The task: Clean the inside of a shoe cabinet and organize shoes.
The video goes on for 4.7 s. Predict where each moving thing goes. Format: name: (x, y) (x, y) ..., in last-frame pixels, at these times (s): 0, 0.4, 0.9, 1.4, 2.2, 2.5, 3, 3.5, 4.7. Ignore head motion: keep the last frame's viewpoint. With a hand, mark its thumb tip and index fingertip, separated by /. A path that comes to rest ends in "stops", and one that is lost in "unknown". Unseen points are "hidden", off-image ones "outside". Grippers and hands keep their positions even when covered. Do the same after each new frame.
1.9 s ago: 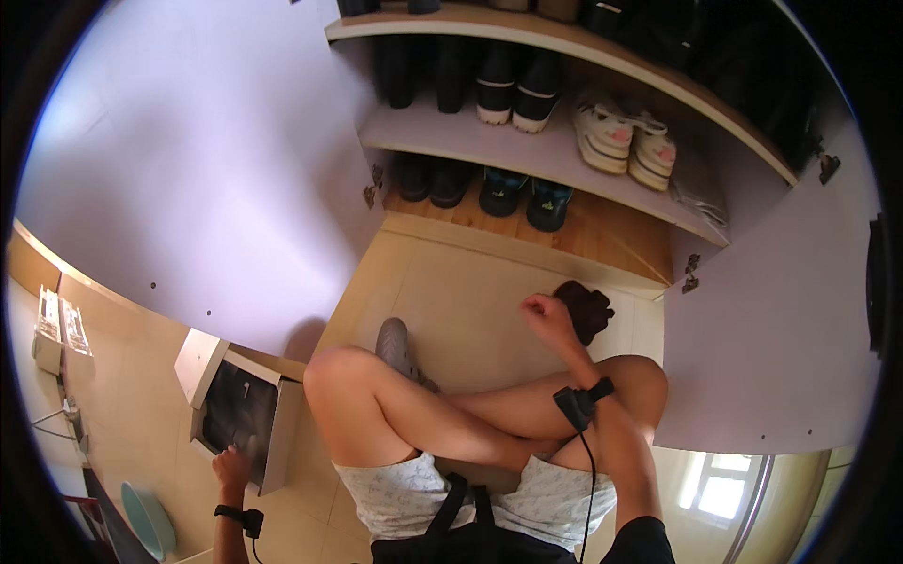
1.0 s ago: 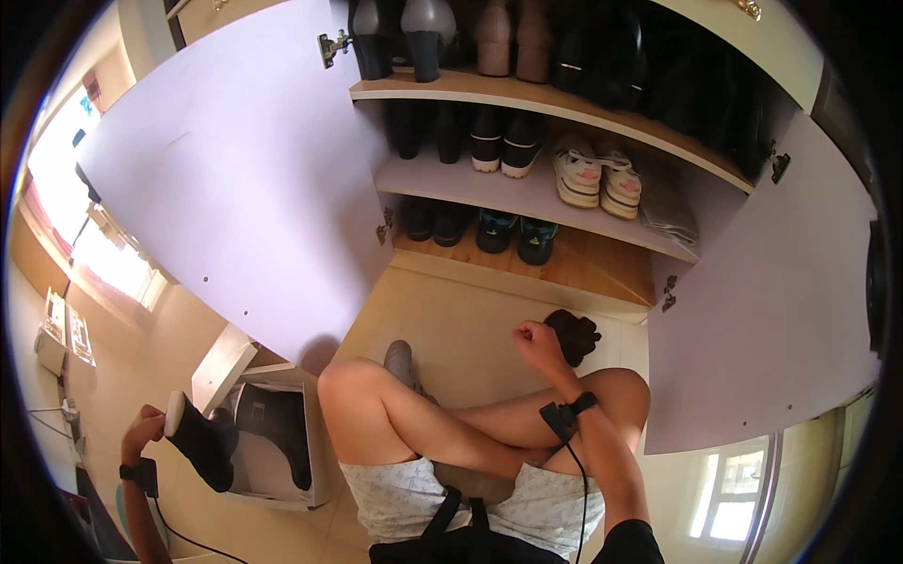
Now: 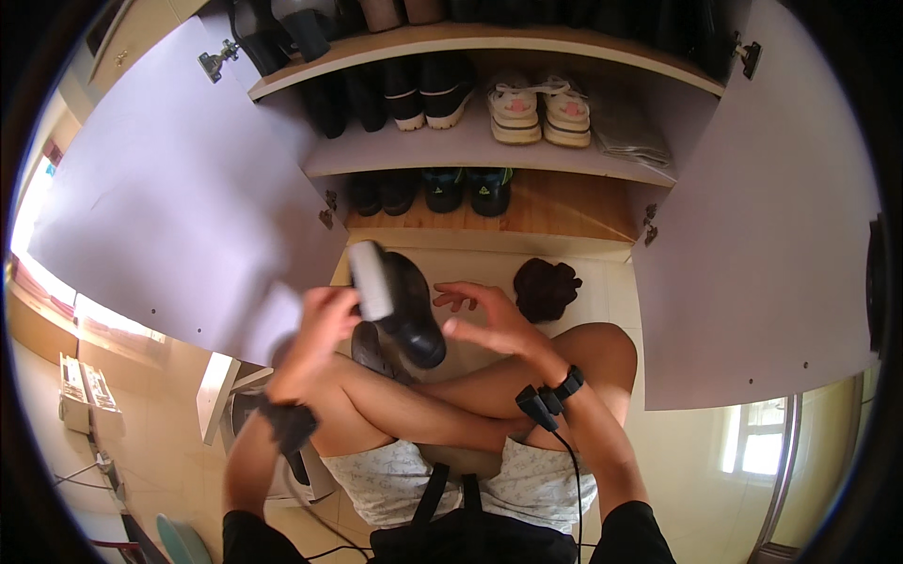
black ankle boot: (399, 300) (422, 296) (421, 303) (432, 306) (425, 305) (426, 304) (434, 300) (434, 302) (443, 301)
black ankle boot with buckle: (251, 412) (251, 412) (251, 412) (275, 426) (269, 425) (275, 426) (256, 430) (244, 435) (282, 431)
left hand: (371, 284)/(370, 307) (434, 310)/(436, 328) (248, 409)/(254, 410) (279, 435)/(279, 436) (286, 439)/(266, 423) (294, 436)/(278, 424) (263, 442)/(255, 433) (243, 457)/(243, 435) (290, 431)/(303, 443)
right hand: (438, 333)/(437, 284) (443, 331)/(458, 294) (445, 322)/(463, 274) (457, 321)/(471, 274) (450, 320)/(463, 273) (450, 321)/(464, 273) (464, 302)/(483, 267) (460, 309)/(477, 273) (480, 291)/(499, 272)

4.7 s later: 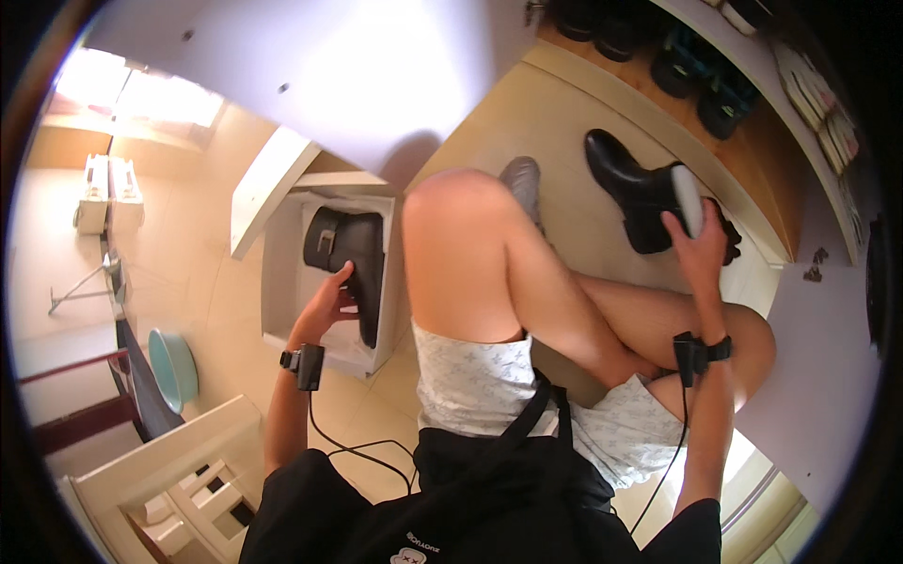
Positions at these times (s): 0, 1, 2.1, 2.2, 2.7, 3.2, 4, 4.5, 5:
black ankle boot: (645, 193) (330, 329) (283, 284) (287, 287) (288, 285) (296, 290) (268, 277) (268, 277) hidden
white shoe box with lid: (325, 268) (325, 268) (325, 268) (325, 268) (325, 268) (325, 268) (316, 257) (294, 258) (310, 236)
left hand: (361, 255)/(369, 272) (273, 340)/(305, 299) (297, 260)/(291, 262) (298, 261)/(291, 267) (309, 275)/(281, 244) (316, 266)/(304, 223) (261, 190)/(252, 177) (265, 277)/(257, 255) (339, 287)/(313, 270)
right hand: (684, 210)/(704, 203) (371, 340)/(389, 307) (373, 334)/(377, 331) (373, 333)/(378, 332) (372, 334)/(378, 332) (368, 324)/(390, 300) (359, 321)/(392, 277) (341, 307)/(375, 277) (355, 228)/(374, 220)

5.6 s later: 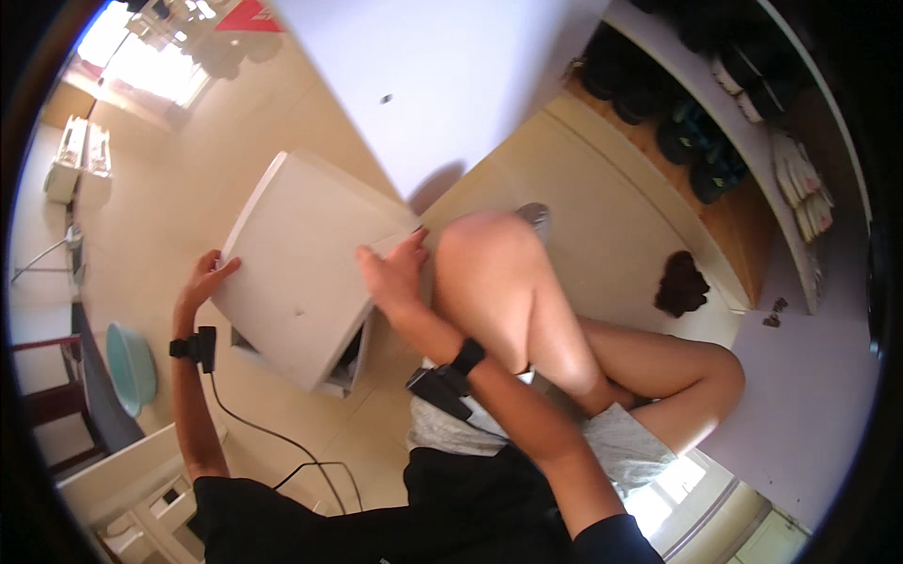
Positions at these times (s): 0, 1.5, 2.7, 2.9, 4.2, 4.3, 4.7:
white shoe box with lid: (313, 268) (305, 298) (650, 469) (722, 452) (770, 306) (776, 304) (774, 295)
left hand: (251, 263)/(238, 268) (238, 341)/(256, 335) (333, 449)/(328, 415) (639, 357)/(606, 354) (766, 235)/(749, 244) (768, 233)/(753, 243) (766, 223)/(750, 228)
right hand: (370, 242)/(436, 225) (338, 266)/(353, 270) (718, 471)/(684, 405) (761, 425)/(729, 396) (802, 335)/(787, 317) (801, 340)/(790, 321) (774, 364)/(760, 332)

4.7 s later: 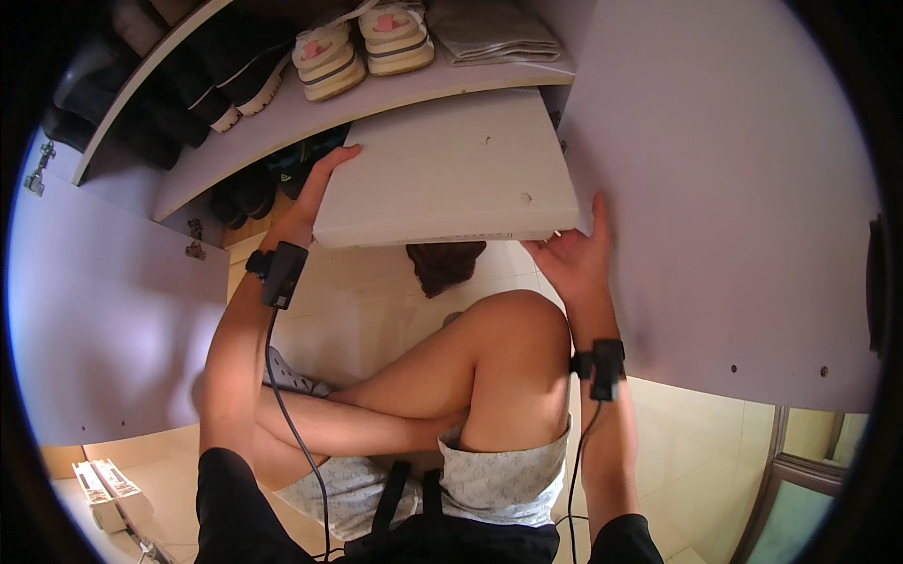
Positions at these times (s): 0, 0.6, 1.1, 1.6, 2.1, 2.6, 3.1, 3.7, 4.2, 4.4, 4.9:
white shoe box with lid: (449, 172) (445, 158) (460, 147) (457, 133) (453, 131) (438, 133) (438, 133) (449, 129) (435, 131) stops
cabinet door with lilac inner face: (727, 219) (727, 219) (727, 219) (727, 219) (727, 219) (727, 219) (773, 156) (761, 203) (767, 200) (774, 200) (814, 199)
left hand: (355, 148)/(373, 162) (344, 155)/(374, 172) (352, 190)/(382, 189) (395, 127)/(418, 135) (401, 132)/(435, 146) (307, 280)/(313, 278) (453, 208)/(458, 229) (493, 119)/(508, 124) (475, 152)/(483, 158) (448, 223)/(448, 205) (368, 269)/(374, 255)
right hand: (596, 195)/(538, 194) (510, 184)/(503, 184) (518, 153)/(512, 149) (478, 141)/(480, 138) (487, 139)/(481, 134) (599, 393)/(579, 404) (750, 313)/(766, 284) (756, 418)/(744, 369) (750, 424)/(752, 369) (742, 407)/(740, 355) (720, 399)/(714, 350)

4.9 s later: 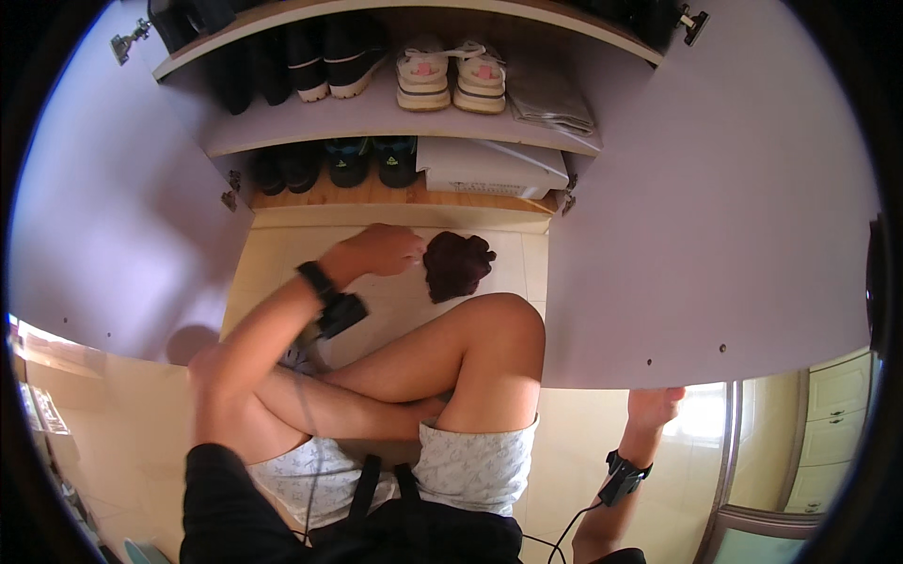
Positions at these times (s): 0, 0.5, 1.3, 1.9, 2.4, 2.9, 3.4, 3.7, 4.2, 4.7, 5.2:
dark brown cloth: (457, 264) (457, 264) (457, 264) (484, 214) (546, 145) (509, 135) (323, 135) (385, 130) (229, 145) (304, 165) (624, 435)
cabinet door with lilac inner face: (124, 211) (91, 222) (152, 217) (152, 217) (152, 217) (152, 217) (152, 217) (152, 217) (152, 217) (152, 217) (119, 189)
cabinet door with lilac inner face: (713, 219) (740, 200) (651, 170) stops
right hand: (671, 395)/(666, 355) (655, 349)/(662, 310) (482, 319)/(488, 311) (494, 207)/(514, 207) (528, 149)/(547, 143) (516, 146)/(532, 135) (342, 146)/(338, 128) (410, 156)/(407, 126) (236, 160)/(230, 152) (339, 180)/(332, 167) (652, 438)/(677, 409)

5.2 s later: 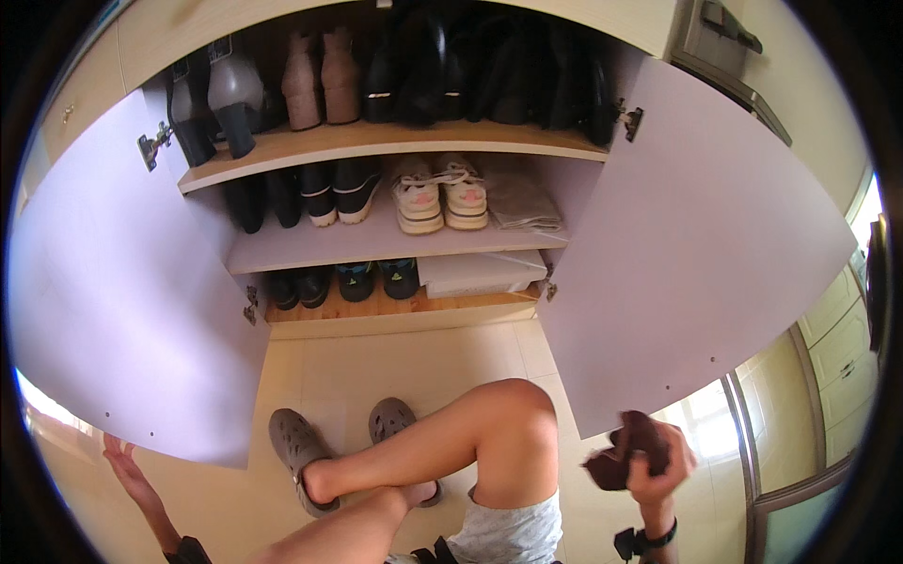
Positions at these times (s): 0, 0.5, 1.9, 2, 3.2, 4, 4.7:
dark brown cloth: (625, 453) (679, 431) (404, 280) (404, 279) (505, 420) (506, 341) (442, 375)
cabinet door with lilac inner face: (134, 296) (136, 302) (267, 228) (269, 228) (294, 258) stops
cabinet door with lilac inner face: (691, 247) (677, 239) (501, 191) (504, 192) (488, 237) stops
left hand: (113, 430)/(120, 430) (131, 430)/(137, 434) (374, 271)/(354, 228) (375, 269)/(354, 226) (373, 388)/(359, 388) (375, 411)/(361, 415) (348, 419)/(341, 422)
right hand: (653, 454)/(668, 427) (636, 406)/(638, 385) (390, 230)/(406, 220) (389, 227)/(406, 216) (503, 413)/(508, 399) (491, 348)/(501, 338) (437, 390)/(448, 382)

